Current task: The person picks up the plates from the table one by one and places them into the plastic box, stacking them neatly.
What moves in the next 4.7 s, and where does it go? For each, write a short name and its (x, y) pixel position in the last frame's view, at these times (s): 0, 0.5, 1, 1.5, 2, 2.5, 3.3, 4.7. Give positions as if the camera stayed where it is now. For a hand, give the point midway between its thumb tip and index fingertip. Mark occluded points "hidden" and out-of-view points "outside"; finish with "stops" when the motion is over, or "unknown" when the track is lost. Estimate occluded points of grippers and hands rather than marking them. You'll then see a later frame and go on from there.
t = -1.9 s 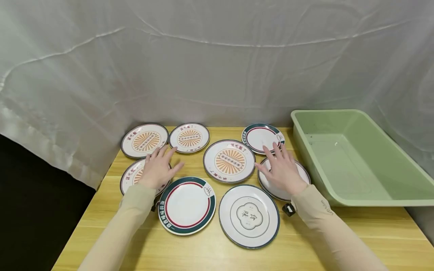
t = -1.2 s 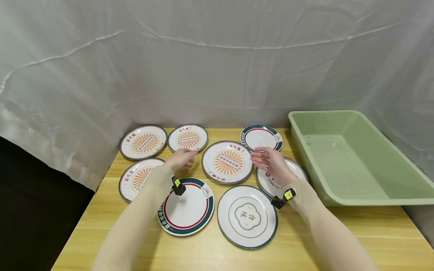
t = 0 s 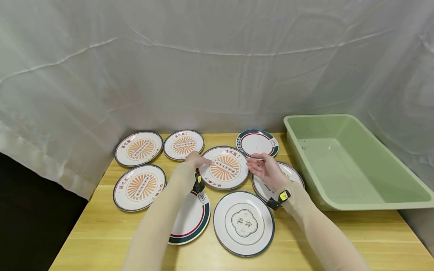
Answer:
white plate with orange sunburst: (224, 168) (225, 168) (216, 166) (216, 165) (217, 164) (216, 163) (220, 159) (241, 152)
left hand: (207, 160) (208, 162) (198, 158) (201, 156) (205, 156) (201, 156) (203, 154) (222, 149)
right hand: (256, 155) (257, 156) (257, 157) (260, 157) (263, 156) (263, 156) (265, 156) (269, 148)

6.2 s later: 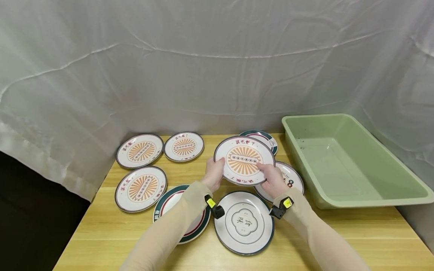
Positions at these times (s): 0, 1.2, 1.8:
white plate with orange sunburst: (244, 160) (257, 157) (274, 143)
left hand: (226, 156) (233, 155) (243, 150)
right hand: (260, 161) (274, 159) (292, 147)

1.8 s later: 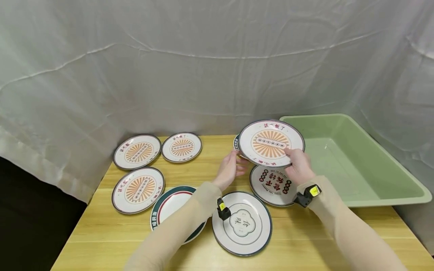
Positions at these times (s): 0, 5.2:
left hand: (241, 151) (309, 187)

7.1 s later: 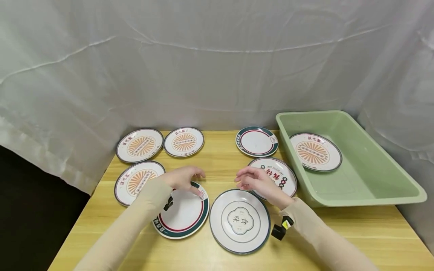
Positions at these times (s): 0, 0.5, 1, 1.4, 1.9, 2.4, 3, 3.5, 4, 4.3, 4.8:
white plate with teal rim and red ring: (181, 209) (181, 209) (181, 210) (183, 206) (186, 200) (193, 191) (200, 184) (205, 179) (209, 173) (212, 169) (220, 162)
left hand: (204, 187) (195, 189) (193, 193) (193, 190) (195, 184) (194, 175) (193, 170) (196, 165) (197, 164) (199, 161) (205, 156)
right hand: (240, 177) (231, 180) (227, 181) (230, 181) (231, 181) (232, 180) (233, 177) (237, 172) (242, 168) (246, 166) (252, 162)

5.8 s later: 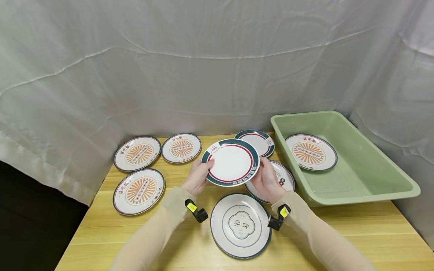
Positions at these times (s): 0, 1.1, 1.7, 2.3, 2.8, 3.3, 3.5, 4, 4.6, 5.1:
white plate with teal rim and red ring: (231, 162) (237, 167) (237, 168) (238, 169) (239, 170) (240, 170) (241, 169) (248, 163) (259, 154) (277, 147)
left hand: (215, 159) (222, 161) (222, 164) (222, 166) (221, 166) (219, 163) (218, 162) (218, 160) (225, 160) (241, 161)
right hand: (255, 155) (253, 159) (255, 163) (255, 164) (257, 165) (258, 165) (260, 164) (266, 160) (280, 155) (298, 146)

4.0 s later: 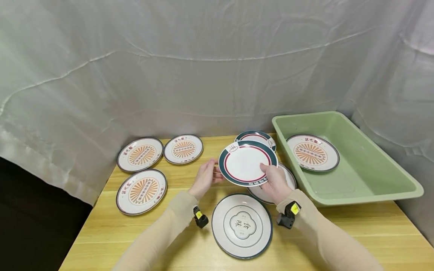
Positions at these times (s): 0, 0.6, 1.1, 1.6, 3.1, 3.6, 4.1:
white plate with teal rim and red ring: (248, 163) (260, 155) (278, 147) (299, 143) hidden hidden (321, 145)
left hand: (219, 161) (226, 160) (242, 161) (263, 162) (305, 173) stops
right hand: (267, 161) (280, 155) (298, 147) (318, 143) unknown

